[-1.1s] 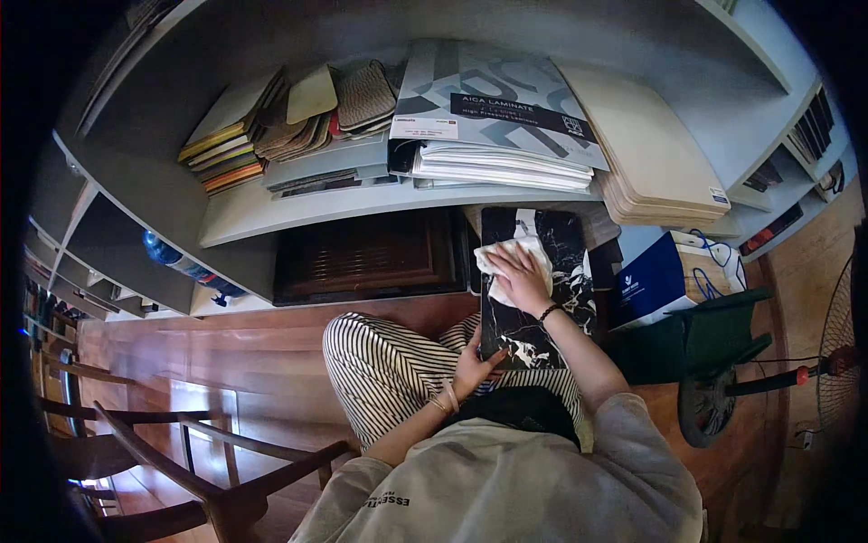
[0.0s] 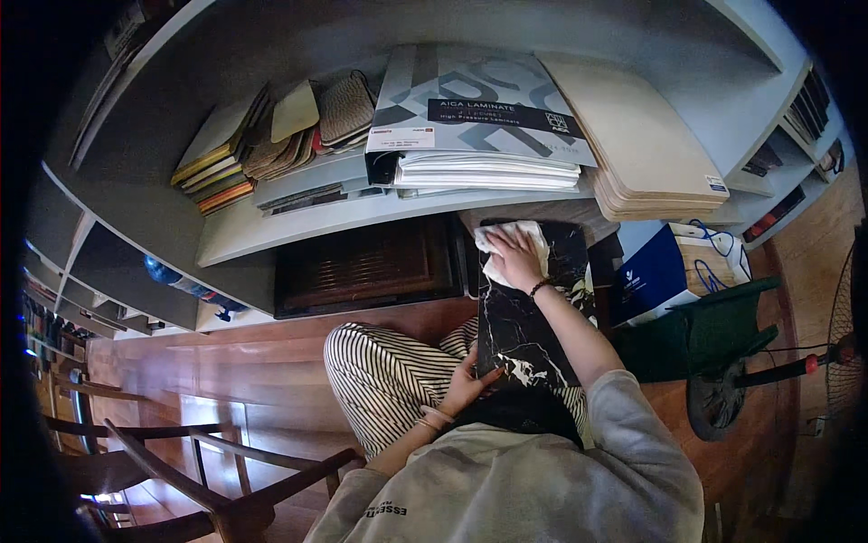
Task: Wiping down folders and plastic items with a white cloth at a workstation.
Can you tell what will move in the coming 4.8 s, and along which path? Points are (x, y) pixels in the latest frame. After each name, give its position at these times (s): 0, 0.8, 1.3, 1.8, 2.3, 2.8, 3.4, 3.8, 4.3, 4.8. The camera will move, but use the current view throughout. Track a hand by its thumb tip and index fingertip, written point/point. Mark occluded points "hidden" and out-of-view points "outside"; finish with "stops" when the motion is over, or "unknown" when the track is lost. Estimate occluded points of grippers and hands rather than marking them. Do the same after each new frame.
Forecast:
white cloth: (513, 250) (530, 279) (549, 258) (563, 270) (567, 261) (574, 280) (574, 282) (582, 345) (574, 279) (561, 271)
right hand: (493, 257)/(486, 232) (514, 289)/(507, 262) (532, 266)/(530, 241) (546, 276)/(544, 252) (549, 267)/(552, 241) (553, 284)/(558, 257) (558, 292)/(556, 265) (564, 365)/(563, 337) (560, 286)/(560, 261) unknown

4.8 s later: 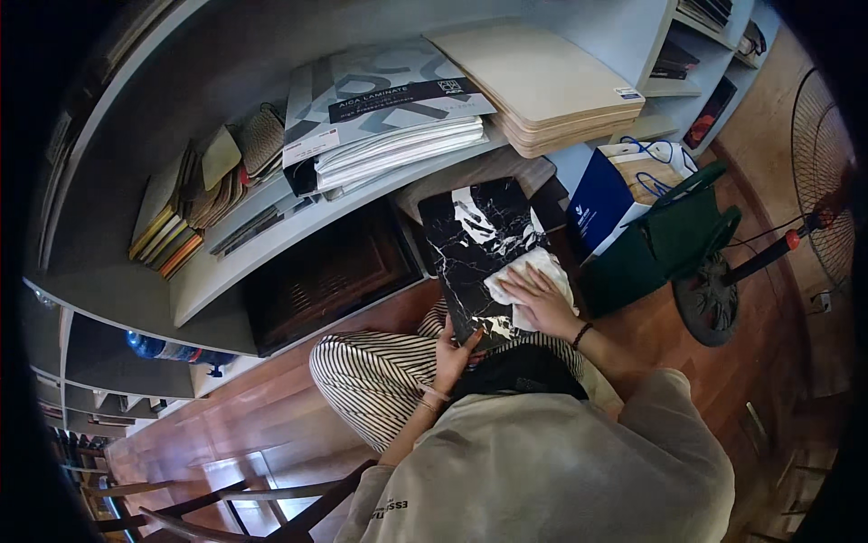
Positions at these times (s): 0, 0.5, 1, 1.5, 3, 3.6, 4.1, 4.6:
white cloth: (511, 227) (497, 224) (495, 276) (474, 246) (564, 296) (615, 305) (610, 308) (595, 306)
left hand: (479, 331)/(464, 309) (479, 329)/(465, 309) (479, 332)/(464, 309) (479, 331)/(463, 309) (472, 328)/(458, 307) (497, 342)/(509, 297) (500, 323)/(513, 301) (465, 313)/(477, 287)

